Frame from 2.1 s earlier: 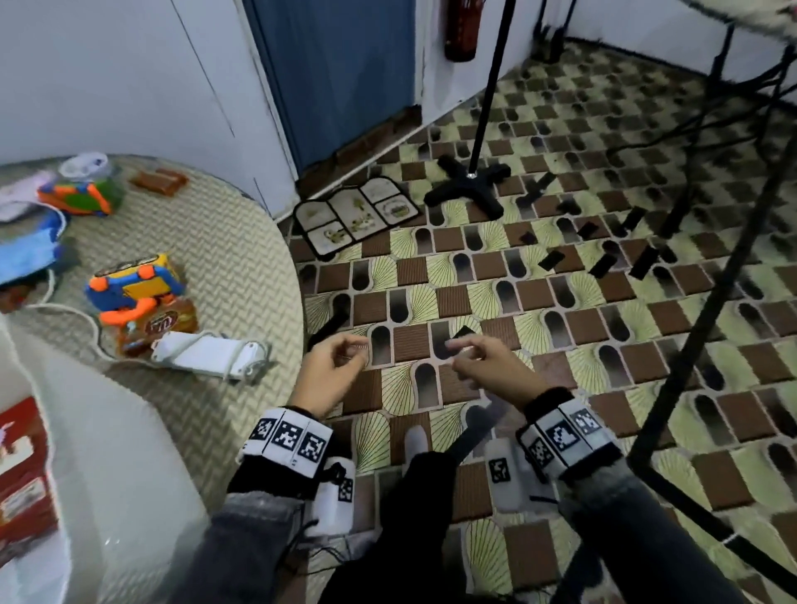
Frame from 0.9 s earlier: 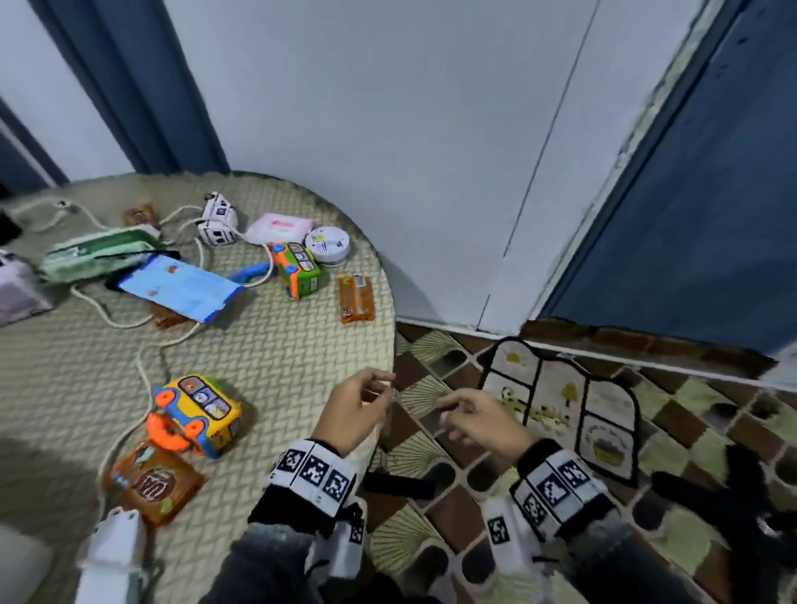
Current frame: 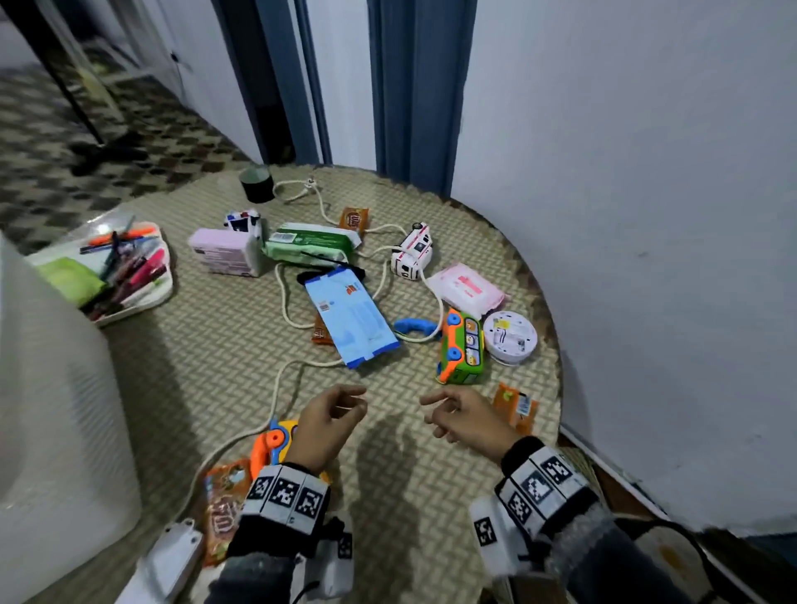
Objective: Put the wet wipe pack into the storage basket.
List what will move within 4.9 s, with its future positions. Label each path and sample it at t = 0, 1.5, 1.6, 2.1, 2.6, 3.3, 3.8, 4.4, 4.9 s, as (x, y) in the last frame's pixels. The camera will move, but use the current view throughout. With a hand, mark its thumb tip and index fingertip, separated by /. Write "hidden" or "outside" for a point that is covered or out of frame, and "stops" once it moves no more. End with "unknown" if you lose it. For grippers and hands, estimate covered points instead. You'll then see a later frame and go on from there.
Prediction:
blue Tom and Jerry wet wipe pack: (350, 316) (346, 326) (343, 327) (319, 318) (336, 317) (312, 326) (285, 368) outside hidden
left hand: (363, 403)/(366, 391) (346, 357)/(323, 347) (344, 359)/(321, 346) (315, 342)/(302, 328) (301, 359)/(249, 349) (250, 370)/(206, 350) (204, 414)/(153, 386) outside unknown
right hand: (432, 412)/(421, 404) (387, 357)/(381, 326) (385, 356)/(381, 325) (355, 365)/(323, 325) (370, 303)/(367, 273) (366, 318)/(377, 279) (348, 363)/(370, 311) (143, 599)/(144, 535) outside

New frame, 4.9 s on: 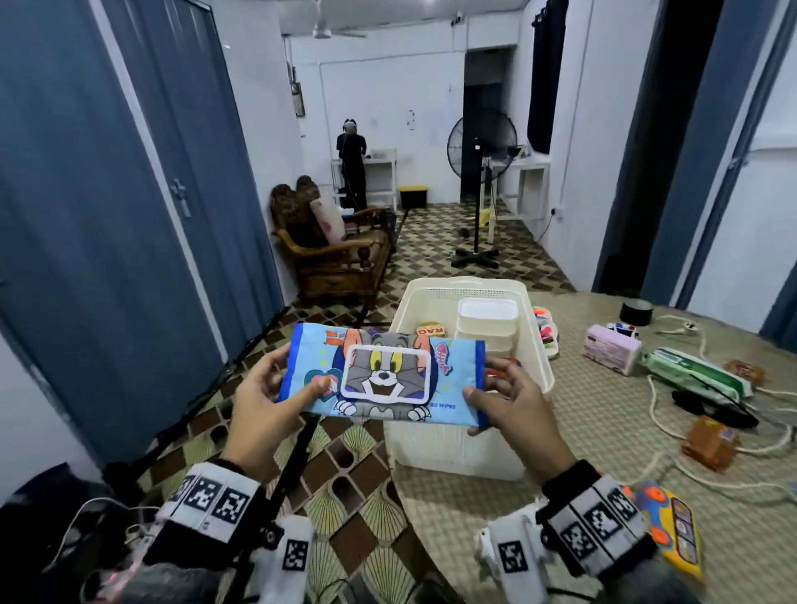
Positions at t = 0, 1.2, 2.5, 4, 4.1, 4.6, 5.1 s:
blue Tom and Jerry wet wipe pack: (385, 375) (386, 247) (514, 305) (448, 457) (448, 459) (445, 459) (445, 468)
left hand: (327, 380)/(302, 342) (342, 244)/(326, 226) (458, 259)/(466, 245) (446, 360)/(454, 364) (446, 362)/(453, 366) (441, 369)/(465, 373) (438, 373)/(469, 380)
right hand: (464, 386)/(474, 360) (423, 243)/(442, 230) (498, 299)/(519, 302) (437, 407)/(450, 410) (441, 409)/(454, 415) (424, 387)/(443, 401) (434, 399)/(447, 413)

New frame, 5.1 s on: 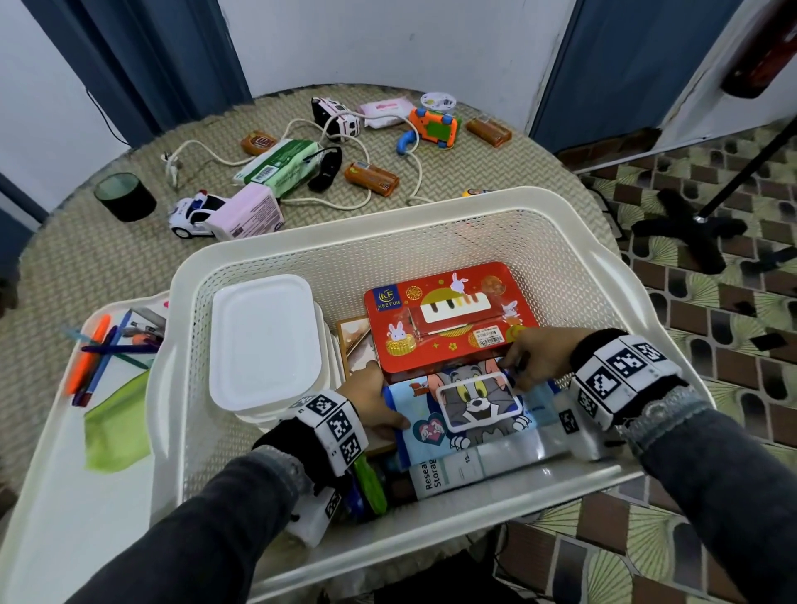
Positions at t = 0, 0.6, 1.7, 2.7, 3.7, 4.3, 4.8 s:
blue Tom and Jerry wet wipe pack: (472, 410) (454, 412) stops
left hand: (409, 425)/(389, 376) (408, 331)/(394, 312) outside (747, 225)/(756, 213) (631, 124)/(631, 114) (536, 132)/(523, 126) (476, 119)/(465, 110)
right hand: (513, 387)/(503, 371) (503, 303)/(510, 307) outside outside (648, 125)/(637, 123) (549, 113)/(534, 115) (487, 111)/(476, 109)

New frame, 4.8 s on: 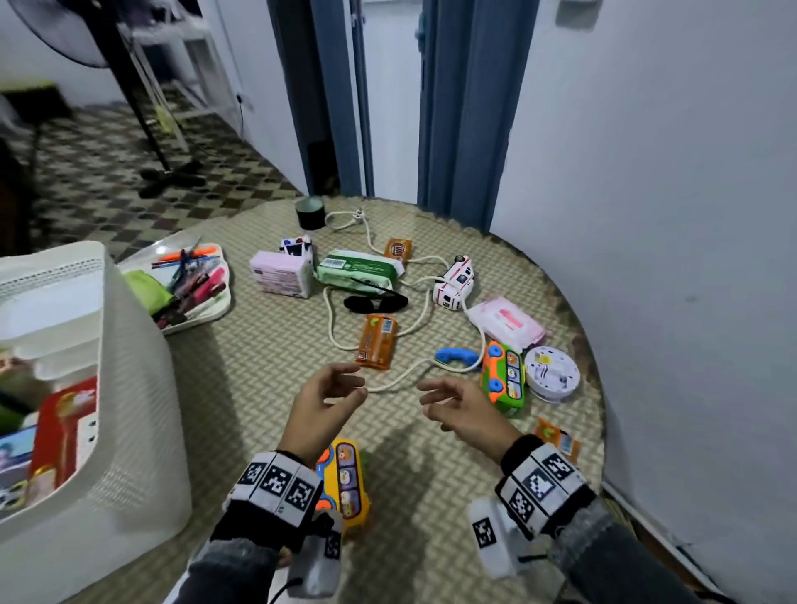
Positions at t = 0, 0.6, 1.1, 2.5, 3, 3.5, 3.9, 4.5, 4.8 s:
green and white wet wipe pack: (359, 270) (359, 270) (361, 269) (343, 242) (309, 261) (234, 302) (143, 425) outside outside
left hand: (363, 388)/(360, 367) (365, 286)/(359, 277) (338, 255)/(324, 248) (323, 243)/(306, 235) (282, 257)/(251, 246) (174, 324)/(99, 285) (20, 515)/outside unknown
right hand: (426, 408)/(417, 390) (420, 292)/(415, 284) (389, 271)/(394, 260) (372, 229)/(376, 207) (342, 256)/(352, 212) (276, 308)/(299, 240) (189, 457)/(230, 345) outside outside

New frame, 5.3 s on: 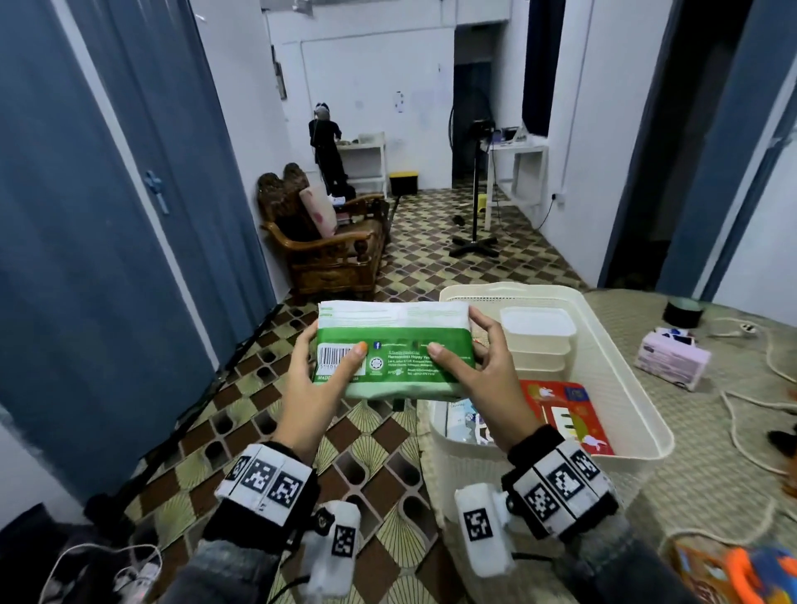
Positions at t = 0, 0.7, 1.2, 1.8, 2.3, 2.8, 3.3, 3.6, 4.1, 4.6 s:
green and white wet wipe pack: (394, 350) (443, 288) (489, 256) (539, 280) (590, 322) (577, 402) (574, 421) (574, 409) (595, 403) (581, 386)
left hand: (363, 347)/(337, 318) (404, 274)/(397, 262) (463, 241)/(463, 233) (517, 254)/(524, 242) (567, 290)/(576, 281) (556, 357)/(571, 354) (524, 380)/(577, 367) (544, 365)/(573, 355) (556, 366)/(572, 366) (562, 336)/(576, 344)
right hand: (432, 347)/(463, 308) (474, 282)/(497, 259) (511, 252)/(543, 240) (555, 286)/(591, 286) (597, 318)/(638, 326) (578, 391)/(615, 410) (528, 412)/(605, 432) (550, 401)/(597, 404) (581, 391)/(626, 417) (576, 383)/(631, 391)

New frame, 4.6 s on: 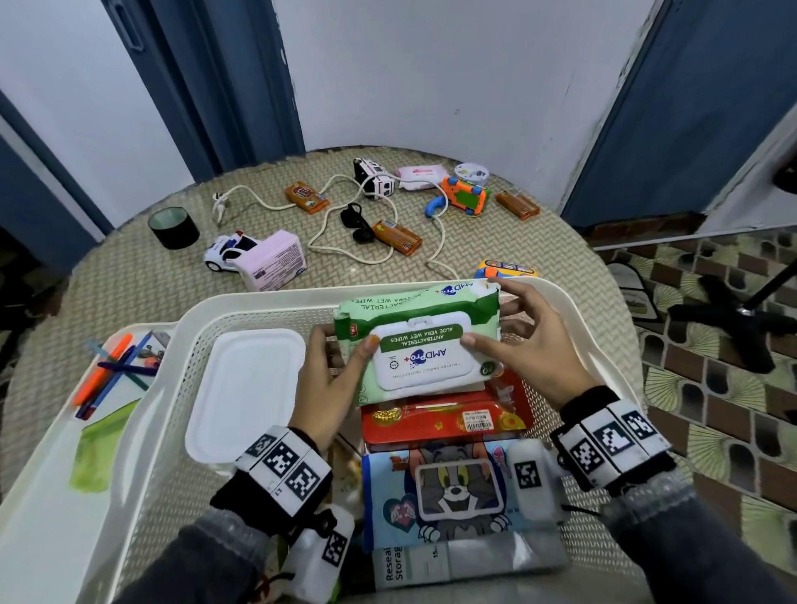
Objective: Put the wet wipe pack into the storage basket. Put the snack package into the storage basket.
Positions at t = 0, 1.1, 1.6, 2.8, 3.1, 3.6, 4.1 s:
green and white wet wipe pack: (421, 342) (471, 497) (480, 496) (492, 492) stops
left hand: (375, 336)/(355, 328) (414, 513)/(431, 478) (426, 492)/(412, 473) (420, 376)/(418, 391) (419, 343)/(418, 349) (650, 383)/(661, 384) outside
right hand: (466, 339)/(487, 284) (515, 478)/(518, 462) (517, 457)/(511, 430) (483, 423)/(486, 416) (494, 395)/(494, 384) (718, 400)/(697, 400) outside

